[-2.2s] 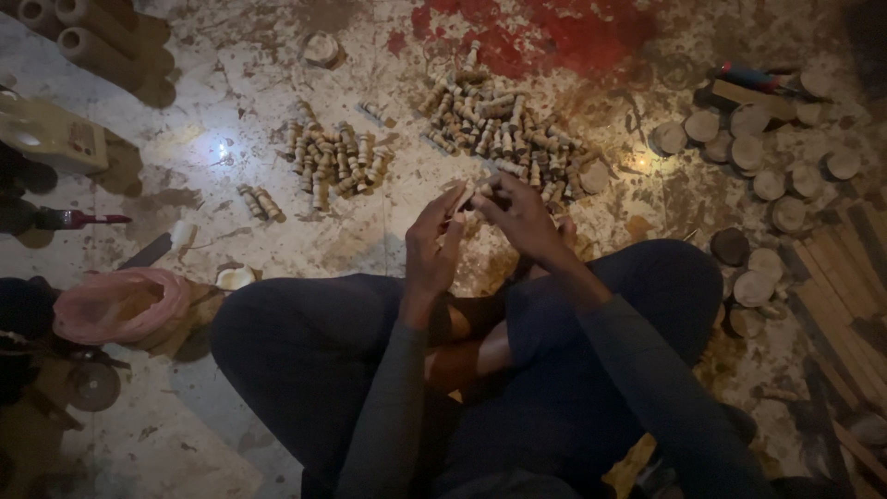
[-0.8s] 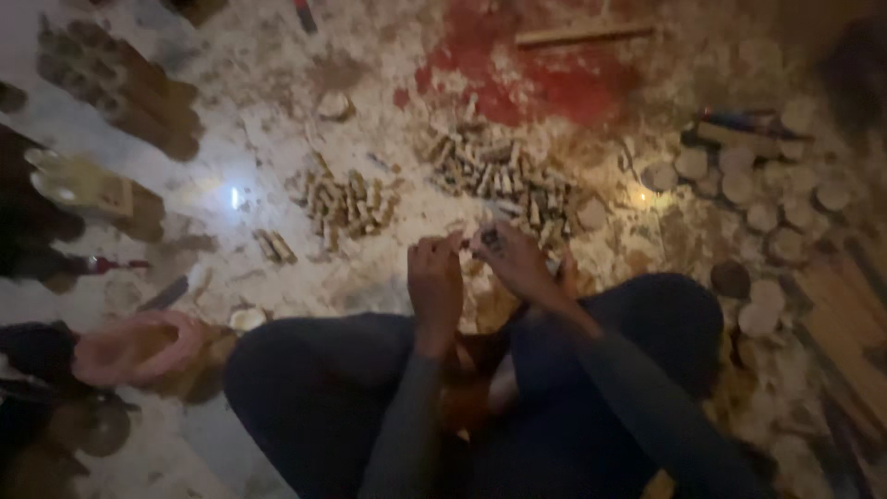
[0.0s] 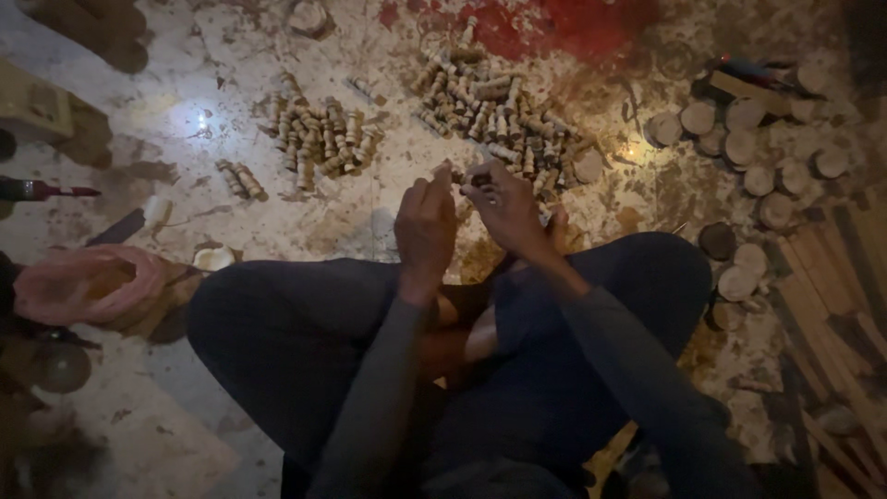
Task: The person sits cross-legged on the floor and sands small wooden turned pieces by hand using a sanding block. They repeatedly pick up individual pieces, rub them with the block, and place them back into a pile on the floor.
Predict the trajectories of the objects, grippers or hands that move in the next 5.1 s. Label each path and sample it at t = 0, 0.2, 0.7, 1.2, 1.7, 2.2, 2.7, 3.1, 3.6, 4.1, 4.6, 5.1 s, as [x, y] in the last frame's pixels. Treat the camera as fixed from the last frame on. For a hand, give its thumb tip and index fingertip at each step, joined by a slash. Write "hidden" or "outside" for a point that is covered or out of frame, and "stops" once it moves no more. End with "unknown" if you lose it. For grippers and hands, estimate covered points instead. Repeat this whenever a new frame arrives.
small turned wooden spindle: [468, 180] [466, 181] [467, 182] [456, 177] [463, 178] [459, 187] [464, 189] [461, 197] [462, 188] [461, 181] [460, 183] [480, 172]
brown sandpaper pad: [445, 175] [444, 176] [445, 177] [405, 176] [434, 184] [429, 183] [436, 184] [440, 182] [423, 185] [433, 184] stops
left hand: [454, 200]/[451, 172] [450, 193]/[450, 169] [448, 192]/[452, 166] [409, 179]/[409, 158] [435, 184]/[438, 165] [432, 183]/[430, 165] [434, 188]/[434, 166] [436, 186]/[435, 165] [416, 189]/[418, 168] [429, 191]/[430, 170] stops
right hand: [469, 187]/[473, 176] [467, 189]/[471, 178] [469, 192]/[470, 180] [468, 189]/[469, 171] [470, 188]/[468, 171] [460, 197]/[464, 190] [467, 192]/[463, 193] [470, 193]/[456, 207] [466, 199]/[459, 188] [464, 193]/[473, 180] [463, 192]/[474, 177] [472, 182]/[481, 170]

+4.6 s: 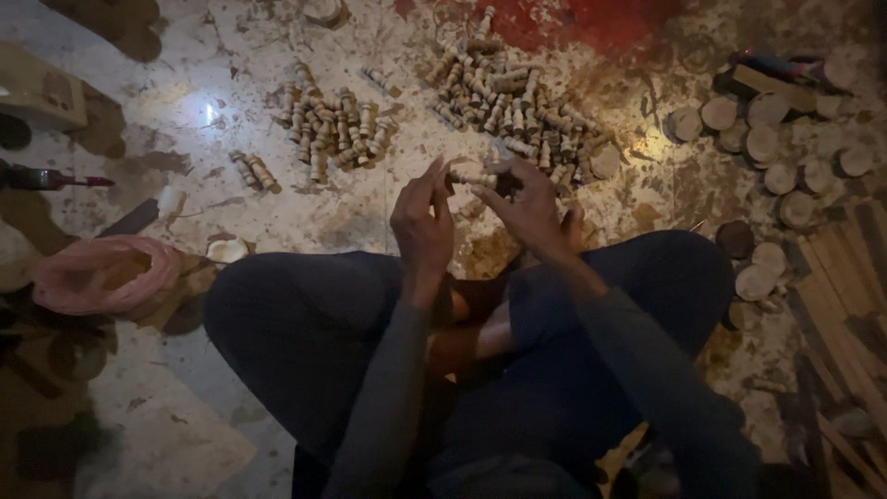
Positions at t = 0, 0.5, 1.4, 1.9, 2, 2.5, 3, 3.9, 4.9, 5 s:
small turned wooden spindle: [474, 177] [494, 166] [486, 181] [482, 180] [484, 179] [480, 184] [479, 184] [472, 183] [472, 176] [465, 186]
brown sandpaper pad: [446, 177] [447, 183] [472, 171] [468, 167] [473, 168] [470, 165] [471, 167] [430, 174] [446, 176] [448, 176]
left hand: [442, 186]/[444, 161] [442, 188]/[443, 165] [452, 199]/[473, 159] [449, 196]/[472, 155] [450, 194]/[471, 154] [452, 194]/[472, 153] [452, 192]/[472, 154] [423, 181]/[427, 152] [437, 184]/[446, 166] [436, 183]/[446, 165]
right hand: [477, 187]/[489, 172] [486, 176]/[496, 164] [475, 191]/[473, 163] [475, 186]/[468, 166] [477, 184]/[473, 164] [475, 190]/[477, 160] [475, 193]/[480, 163] [480, 190]/[470, 187] [476, 192]/[486, 191] [474, 194]/[480, 188]

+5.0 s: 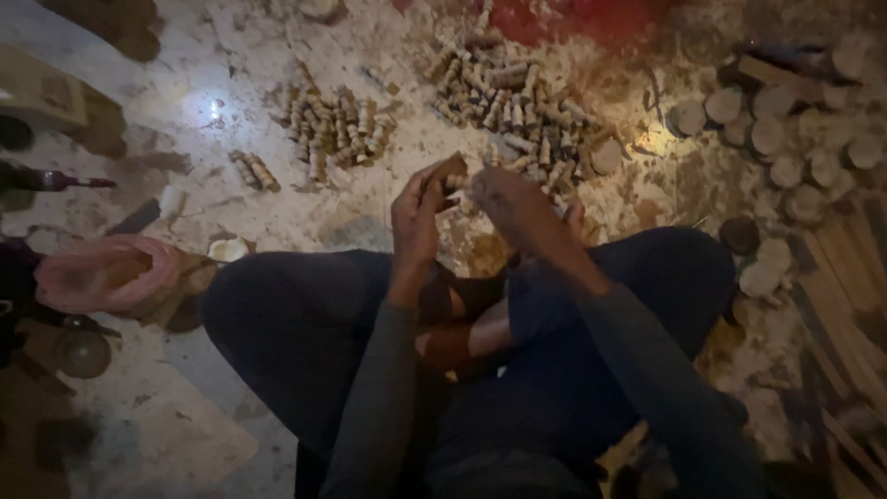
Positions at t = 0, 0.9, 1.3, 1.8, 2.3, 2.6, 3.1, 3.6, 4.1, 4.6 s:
small turned wooden spindle: [464, 183] [475, 175] [477, 185] [478, 181] [475, 186] [477, 182] [476, 185] [483, 176] [485, 161] [477, 178]
left hand: [435, 180]/[445, 162] [441, 183]/[454, 162] [448, 191]/[460, 163] [449, 191]/[462, 156] [444, 195]/[459, 158] [442, 197]/[458, 159] [442, 198]/[457, 160] [445, 195]/[455, 164] [433, 183]/[437, 156] [444, 183]/[446, 156]
right hand: [473, 192]/[480, 185] [479, 188]/[486, 176] [479, 194]/[482, 179] [480, 188]/[483, 174] [474, 190]/[481, 186] [475, 187]/[481, 181] [473, 189]/[474, 178] [482, 183]/[489, 177] [483, 176]/[490, 153] [474, 186]/[481, 167]

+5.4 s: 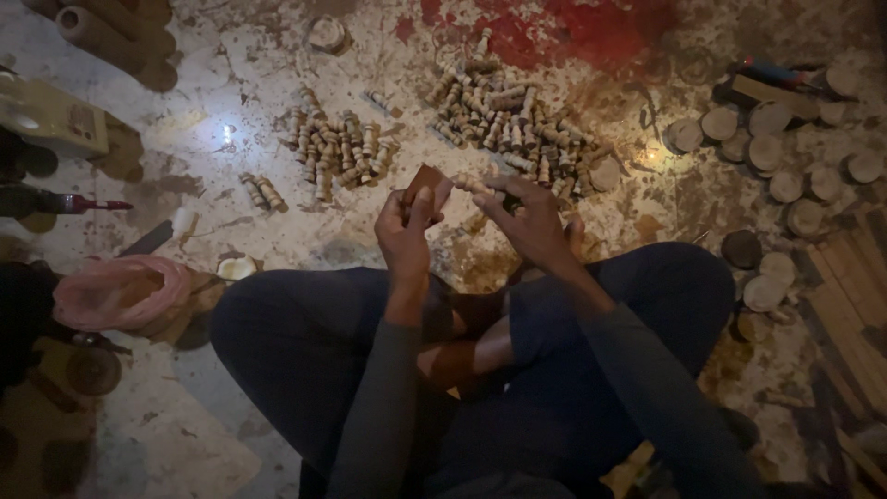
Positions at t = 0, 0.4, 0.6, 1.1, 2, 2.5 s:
small turned wooden spindle: [474, 186] [477, 189] [486, 187] [491, 192] [477, 191] [477, 200]
brown sandpaper pad: [428, 189] [449, 193] [467, 187] [471, 188] [447, 189] [457, 192]
left hand: [423, 190]/[429, 197] [444, 202]/[447, 178] [459, 210]/[469, 176] [459, 210]/[478, 174] [438, 203]/[441, 172] [446, 201]/[451, 177]

